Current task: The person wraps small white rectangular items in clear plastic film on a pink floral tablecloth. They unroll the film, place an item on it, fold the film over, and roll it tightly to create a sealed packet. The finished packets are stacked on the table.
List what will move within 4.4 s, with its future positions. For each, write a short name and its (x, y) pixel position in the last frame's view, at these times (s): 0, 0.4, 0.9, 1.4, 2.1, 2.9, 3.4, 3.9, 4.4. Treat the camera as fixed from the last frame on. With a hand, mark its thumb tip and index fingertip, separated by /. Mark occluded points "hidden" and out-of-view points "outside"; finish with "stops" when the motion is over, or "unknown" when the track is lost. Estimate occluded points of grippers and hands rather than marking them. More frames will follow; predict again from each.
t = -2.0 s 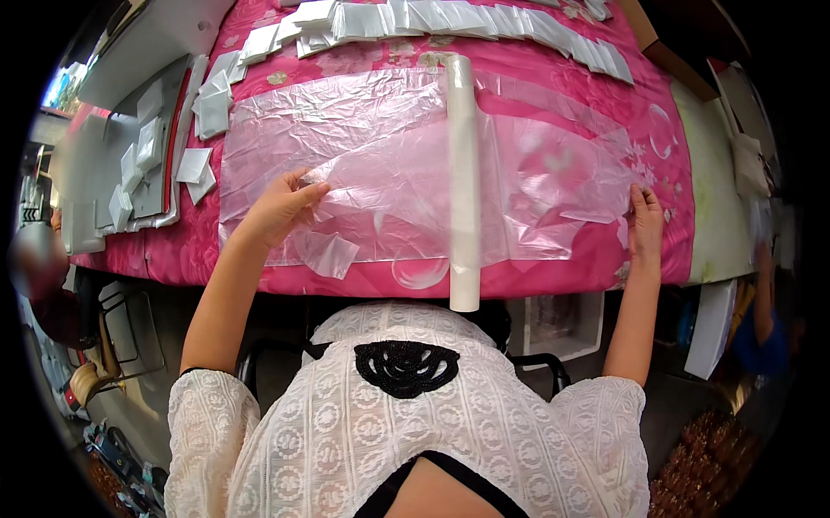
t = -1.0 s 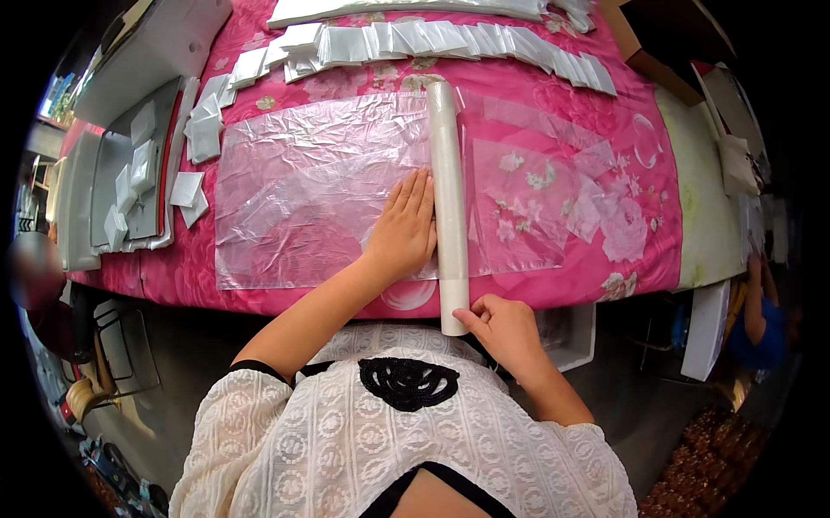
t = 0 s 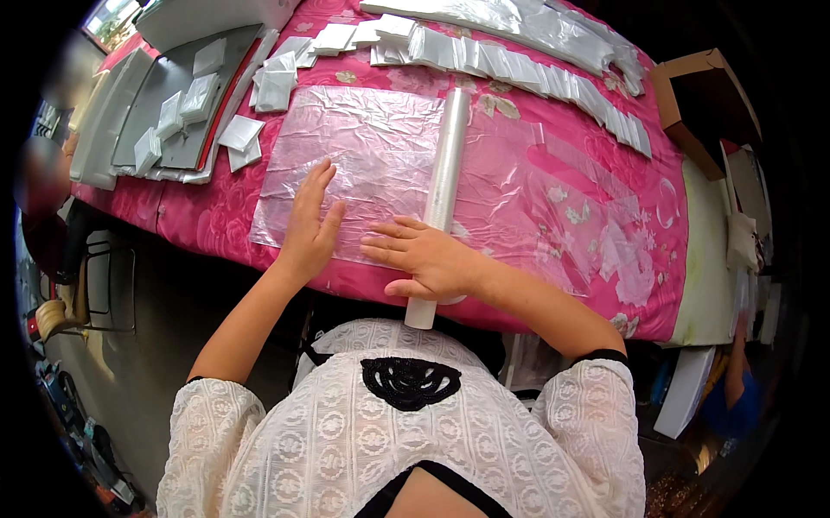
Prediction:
white plastic tube: (440, 205) (335, 197) (299, 189) (371, 155) (385, 237) (390, 238) (382, 249) (406, 245) (453, 206)
clear plastic bag: (370, 175) (310, 173) (295, 167) (372, 141) (401, 218) (408, 217) (435, 198) (467, 189) (468, 178)
left hand: (340, 205)/(332, 167) (266, 273)/(255, 245) (276, 287)/(298, 258) (339, 256)/(368, 231) (351, 296)/(352, 301) (349, 300)/(352, 303) (331, 322)/(334, 313) (325, 261)/(340, 228) (426, 313)/(446, 250)
right hand: (384, 290)/(367, 248) (322, 195)/(315, 166) (276, 140)/(294, 124) (353, 110)/(366, 102) (468, 131)/(465, 144) (468, 135)/(469, 146) (506, 131)/(504, 137) (525, 127)/(522, 130) (502, 130)/(506, 138)

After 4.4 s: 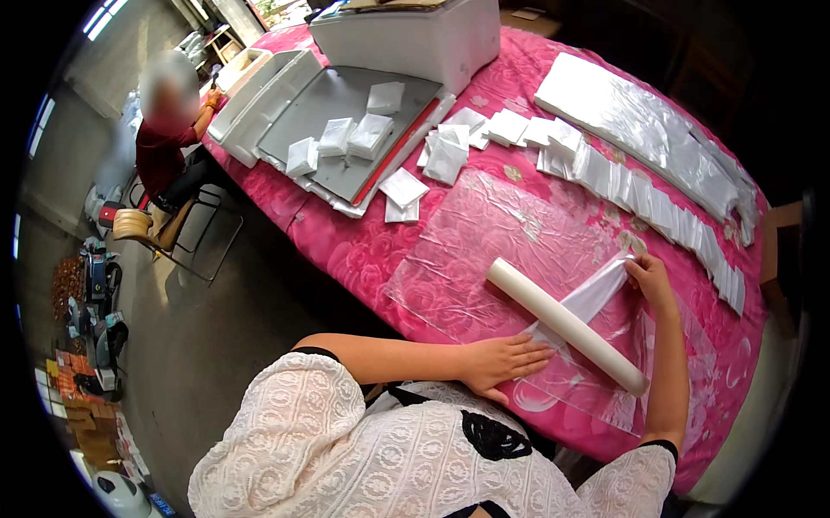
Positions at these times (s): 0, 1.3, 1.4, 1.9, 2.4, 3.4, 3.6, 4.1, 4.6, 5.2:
white plastic tube: (567, 324) (587, 316) (603, 282) (619, 282) stops
clear plastic bag: (586, 300) (553, 330) (554, 326) (558, 329) (557, 328) (576, 302) (573, 309) (549, 329) (559, 335) (522, 327)
left hand: (506, 406)/(546, 360) (512, 418)/(541, 376) (507, 415)/(541, 381) (499, 389)/(510, 385) (526, 345)/(545, 324) (545, 331)/(551, 326) (545, 341)/(548, 337) (534, 333)/(534, 308) (552, 378)/(567, 313) (460, 380)/(463, 382)
right hand: (627, 262)/(628, 271) (580, 324)/(580, 295) (596, 289)/(595, 260) (546, 377)/(539, 353) (560, 349)/(562, 339) (582, 326)/(581, 303) (579, 336)/(574, 315) (557, 343)/(551, 348) (563, 343)/(556, 358) (499, 339)/(520, 300)

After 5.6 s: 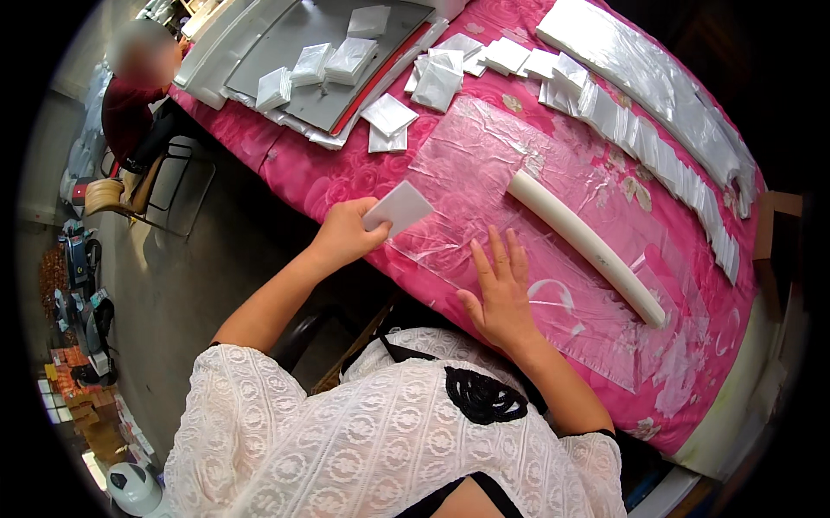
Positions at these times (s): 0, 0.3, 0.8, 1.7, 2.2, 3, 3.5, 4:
white plastic tube: (590, 246) (592, 245) (614, 297) (598, 315) (609, 326) (587, 312) stops
clear plastic bag: (399, 210) (396, 96) stops
clear plastic bag: (525, 233) (525, 233) (525, 233) (525, 233) (585, 268) (534, 227) (537, 235) (540, 232)
left hand: (388, 226)/(386, 220) (392, 113)/(384, 78) (508, 297)/(527, 246) (589, 334)/(620, 290) (612, 338)/(626, 295) (563, 291)/(589, 270) (572, 310)/(596, 278) (574, 314)/(593, 280)
right hand: (461, 291)/(477, 243) (592, 268)/(609, 236) (597, 332)/(626, 314) (659, 352)/(682, 350) (645, 338)/(652, 326) (536, 381)/(551, 389) (608, 284)/(599, 311) (685, 243)/(676, 233)

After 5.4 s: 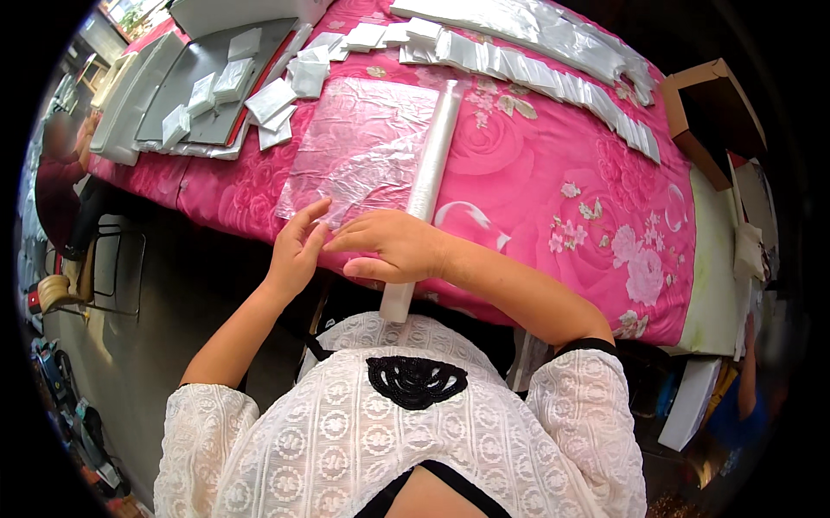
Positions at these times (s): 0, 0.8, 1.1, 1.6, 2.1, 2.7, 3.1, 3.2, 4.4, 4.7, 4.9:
white plastic tube: (423, 201) (341, 166) (394, 156) (401, 216) (394, 233) (374, 277) (463, 196) (465, 192) (482, 210) (492, 123) (496, 116)
clear plastic bag: (376, 153) (367, 103) (419, 103) (419, 194) (414, 211) (506, 179) (474, 184) (478, 178) (471, 192) (466, 206) (466, 210)
left hand: (323, 227)/(326, 201) (300, 255)/(350, 231) (357, 245)/(401, 238) (384, 253)/(381, 258) (372, 281)/(372, 272) (320, 313)/(330, 299) (441, 226)/(471, 192) (444, 250)/(478, 215) (457, 312)/(476, 259) (443, 302)/(468, 266) (439, 294)/(449, 277)
right hand: (347, 273)/(337, 253) (327, 114)/(333, 106) (392, 111)/(389, 107) (465, 129)/(464, 131) (466, 149)/(464, 156) (568, 132)/(566, 134) (511, 116)/(509, 118) (509, 116)/(508, 119) (508, 228)/(497, 195) (507, 134)/(502, 111) (503, 158)/(491, 134)

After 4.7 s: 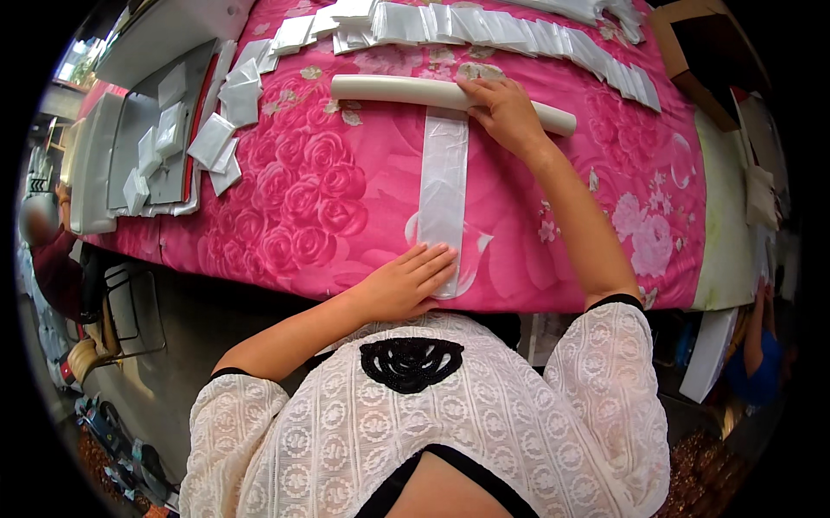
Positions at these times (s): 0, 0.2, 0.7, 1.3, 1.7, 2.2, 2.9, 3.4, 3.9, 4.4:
clear plastic bag: (442, 194) (442, 199) (443, 198) (446, 160) (447, 159) (447, 159) (443, 181) (452, 177) (449, 181) (356, 253)
left hand: (433, 304)/(452, 266) (427, 299)/(433, 282) (419, 266)/(438, 234) (438, 208)/(425, 161) (458, 240)/(441, 181) (432, 211)/(435, 201) (424, 199)/(408, 156) (471, 222)/(450, 158) (478, 232)/(442, 158) (353, 290)/(365, 292)
right hand: (472, 107)/(461, 82) (471, 140)/(451, 115) (463, 234)/(453, 218) (468, 190)/(467, 198) (465, 196)/(479, 164) (475, 187)/(458, 166) (462, 188)/(463, 192) (460, 183)/(466, 193) (481, 190)/(492, 174) (342, 263)/(341, 220)

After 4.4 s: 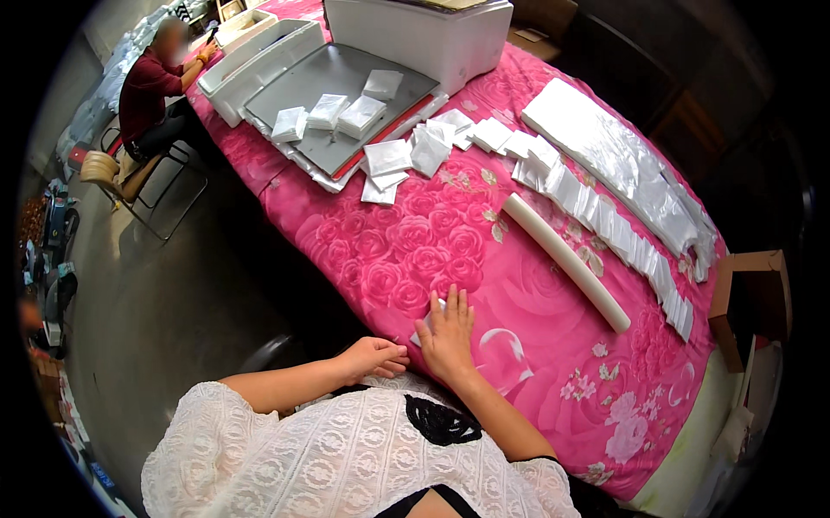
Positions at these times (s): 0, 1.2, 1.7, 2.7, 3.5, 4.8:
clear plastic bag: (428, 324) (405, 165) stops
black smartphone: hidden outside outside outside outside (576, 27)
left hand: (402, 347)/(406, 355) outside outside outside outside outside
right hand: (415, 323)/(434, 294) (496, 336)/(512, 313) (490, 342)/(507, 321) (491, 340)/(508, 318) (492, 339)/(508, 317) (473, 384)/(495, 363)

